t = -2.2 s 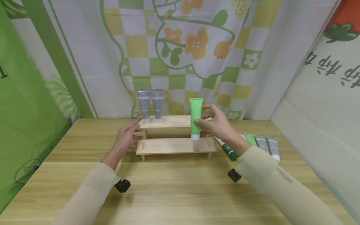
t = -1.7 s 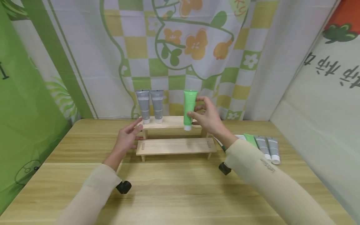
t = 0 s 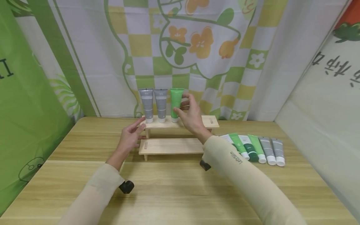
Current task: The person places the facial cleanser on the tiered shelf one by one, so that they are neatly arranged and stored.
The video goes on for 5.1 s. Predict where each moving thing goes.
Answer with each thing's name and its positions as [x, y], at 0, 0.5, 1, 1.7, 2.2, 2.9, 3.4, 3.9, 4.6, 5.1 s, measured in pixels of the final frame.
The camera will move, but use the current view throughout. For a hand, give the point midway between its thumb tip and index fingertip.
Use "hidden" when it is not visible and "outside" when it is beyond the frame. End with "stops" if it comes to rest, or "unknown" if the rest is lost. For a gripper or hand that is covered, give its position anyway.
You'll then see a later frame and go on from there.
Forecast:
right hand: [180, 103] [179, 104] [180, 108] [192, 112] [219, 122] [256, 136] [276, 142] [288, 144] [284, 149] unknown

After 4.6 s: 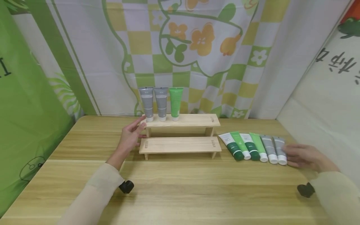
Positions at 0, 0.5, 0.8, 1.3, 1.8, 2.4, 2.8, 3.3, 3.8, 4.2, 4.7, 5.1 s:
gray cleanser tube: [280, 151] [279, 150] [278, 149] [280, 151] [282, 152] [275, 145] [265, 141] [253, 137] [242, 131] [232, 126] [221, 118] [209, 111]

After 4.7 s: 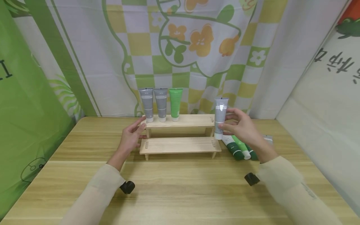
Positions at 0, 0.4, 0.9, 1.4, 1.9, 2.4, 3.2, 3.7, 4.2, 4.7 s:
gray cleanser tube: [220, 118] [209, 111] [197, 106] [191, 103] stops
right hand: [223, 118] [212, 113] [200, 107] [195, 104] [194, 104] [194, 104] [199, 111] [218, 119] [244, 133] [263, 144]

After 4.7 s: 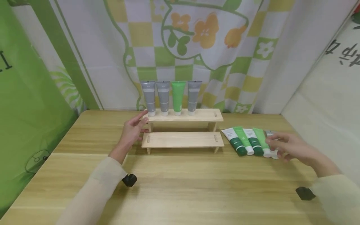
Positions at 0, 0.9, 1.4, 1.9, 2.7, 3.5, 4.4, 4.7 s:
gray cleanser tube: [272, 144] [272, 144] [272, 144] [272, 144] [273, 145] [274, 145] [264, 138] [255, 131]
right hand: [268, 141] [281, 143] [278, 144] [277, 143] [276, 143] [278, 143] [266, 134] [259, 130]

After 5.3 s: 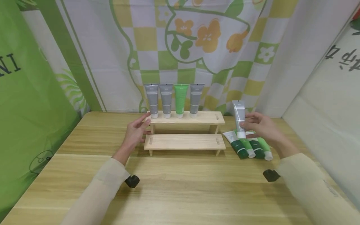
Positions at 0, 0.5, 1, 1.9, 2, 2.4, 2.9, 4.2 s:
gray cleanser tube: [240, 119] [227, 104] [216, 101] [211, 100] stops
right hand: [243, 119] [230, 107] [220, 104] [215, 104] [214, 104] [215, 105] [219, 108] [267, 130]

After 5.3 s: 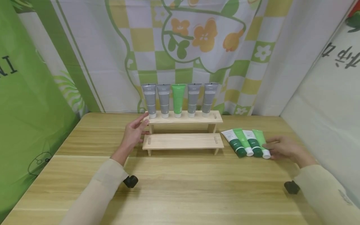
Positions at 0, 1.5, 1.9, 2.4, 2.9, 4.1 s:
light green cleanser tube: [262, 144] [264, 140] [255, 136] [232, 129] [200, 126] [157, 126]
right hand: [267, 144] [267, 142] [257, 137] [235, 132] [203, 131] [161, 130]

